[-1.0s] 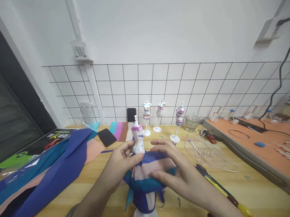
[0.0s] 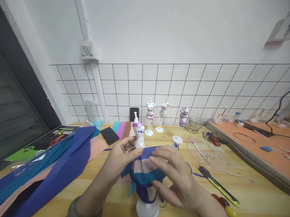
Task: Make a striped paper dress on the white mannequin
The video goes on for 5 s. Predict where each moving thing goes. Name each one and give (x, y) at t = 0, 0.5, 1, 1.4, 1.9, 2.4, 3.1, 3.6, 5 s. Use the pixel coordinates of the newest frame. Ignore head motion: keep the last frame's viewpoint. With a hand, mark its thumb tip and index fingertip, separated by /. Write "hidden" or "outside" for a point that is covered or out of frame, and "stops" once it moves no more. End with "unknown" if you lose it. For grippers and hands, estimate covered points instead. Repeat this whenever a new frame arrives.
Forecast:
white mannequin with pink marks: (140, 151) (149, 160) (150, 161) (153, 158) (152, 157) (152, 159) (153, 157) (153, 158) (149, 158)
blue, pink and teal striped paper piece: (147, 168) (155, 187) (154, 186) (159, 184) (156, 182) (157, 184) (161, 185) (162, 186) (165, 188)
left hand: (143, 148)/(142, 137) (151, 166)/(155, 151) (151, 167)/(154, 153) (153, 163)/(150, 154) (153, 167)/(151, 154) (151, 168)/(151, 154) (151, 166)/(151, 155) (153, 166)/(151, 154) (147, 163)/(144, 151)
right hand: (154, 180)/(148, 162) (152, 171)/(158, 171) (152, 169)/(156, 170) (154, 164)/(158, 168) (154, 165)/(158, 168) (155, 167)/(158, 170) (157, 170)/(157, 173) (157, 168)/(159, 170) (167, 171)/(164, 170)

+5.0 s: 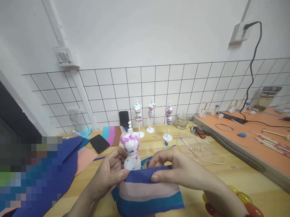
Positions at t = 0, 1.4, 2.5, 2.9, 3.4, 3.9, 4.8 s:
white mannequin with pink marks: (133, 163) (136, 169) (135, 171) stops
blue, pink and teal striped paper piece: (149, 192) (142, 198) (140, 201) (144, 201) (144, 199) (145, 197) (149, 195)
left hand: (130, 169)/(128, 157) (132, 186)/(133, 162) (132, 187)/(133, 163) (133, 189)/(133, 164) (132, 189)/(132, 165) (130, 185)/(131, 164) (130, 186)/(131, 166)
right hand: (149, 175)/(148, 174) (145, 180)/(150, 184) (144, 185)/(148, 188) (145, 183)/(147, 188) (145, 177)/(148, 185) (144, 175)/(148, 180) (142, 177)/(146, 169)

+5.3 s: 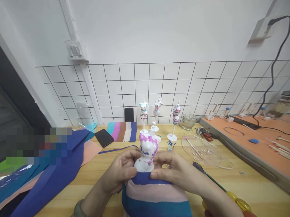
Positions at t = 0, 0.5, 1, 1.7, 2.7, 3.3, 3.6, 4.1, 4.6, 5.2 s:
white mannequin with pink marks: (145, 164) (145, 156) (150, 147) (158, 136) (143, 155) (142, 153) (141, 152) (140, 153) (141, 154) (142, 155)
blue, pink and teal striped paper piece: (155, 193) (156, 186) (158, 169) (160, 156) (152, 176) (152, 176) (153, 178) (150, 175) (151, 177) (153, 177)
left hand: (136, 171)/(142, 157) (146, 164)/(148, 150) (150, 168)/(143, 140) (147, 165)/(152, 164) (143, 156)/(141, 148) (141, 153)/(136, 142) (141, 153)/(137, 142) (142, 154)/(138, 144) (142, 155)/(140, 146) (144, 157)/(141, 148)
right hand: (148, 177)/(151, 176) (148, 165)/(147, 168) (154, 150)/(151, 154) (161, 138)/(159, 145) (146, 162)/(138, 155) (148, 163)/(145, 154) (148, 160)/(148, 163) (149, 162)/(146, 164) (150, 163)/(148, 167) (150, 161)/(152, 164)

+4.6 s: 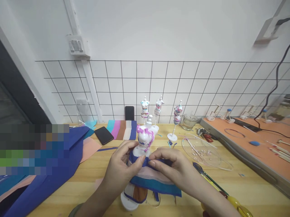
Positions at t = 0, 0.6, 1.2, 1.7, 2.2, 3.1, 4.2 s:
left hand: (142, 154)/(141, 145) (144, 156)/(142, 147) (148, 161)/(147, 146) (145, 156)/(143, 143) (143, 159)/(142, 146) (145, 159)/(144, 144) (147, 163)/(147, 145)
right hand: (151, 162)/(149, 166) (151, 160)/(153, 163) (150, 162)/(153, 154) (150, 160)/(149, 155) (150, 169)/(148, 176) (150, 164)/(150, 168) (152, 165)/(149, 170)

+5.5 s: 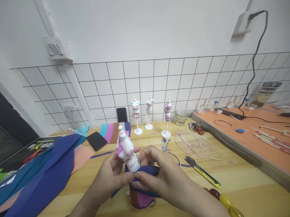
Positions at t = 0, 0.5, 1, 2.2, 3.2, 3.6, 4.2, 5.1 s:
white mannequin with pink marks: (132, 163) (118, 162) (126, 157) (129, 154) (133, 153) stops
blue, pink and teal striped paper piece: (146, 180) (135, 187) (141, 182) (141, 178) (143, 179) stops
left hand: (136, 172)/(136, 148) (120, 172)/(124, 146) (130, 164)/(125, 142) (133, 160)/(130, 146) (136, 161)/(134, 142) (136, 162)/(135, 143) (137, 167)/(136, 141) (136, 164)/(132, 140)
right hand: (139, 176)/(140, 167) (135, 192)/(135, 168) (136, 183)/(134, 175) (138, 164)/(138, 166) (140, 162)/(139, 166) (140, 163)/(140, 167) (139, 163)/(140, 166) (142, 166)/(139, 167)

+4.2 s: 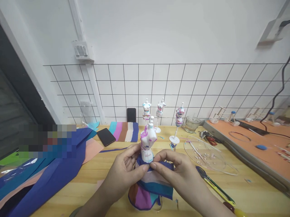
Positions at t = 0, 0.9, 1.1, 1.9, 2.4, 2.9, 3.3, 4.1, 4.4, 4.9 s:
blue, pink and teal striped paper piece: (155, 179) (157, 179) (158, 179) (158, 178) (157, 178) (157, 178) (156, 183) (159, 184) (160, 183) (161, 183)
left hand: (150, 165)/(149, 141) (149, 163)/(145, 140) (149, 164)/(145, 140) (152, 168)/(150, 143) (146, 162)/(144, 143) (147, 162)/(145, 145) (144, 161)/(142, 142) (146, 163)/(141, 141) (146, 162)/(138, 136) (146, 163)/(137, 139)
right hand: (152, 162)/(152, 166) (154, 165)/(152, 166) (154, 167)/(151, 170) (153, 165)/(155, 165) (155, 166)/(156, 170) (153, 170)/(148, 179) (154, 170)/(154, 175) (153, 172)/(151, 175) (153, 169)/(153, 171) (153, 169)/(155, 168)

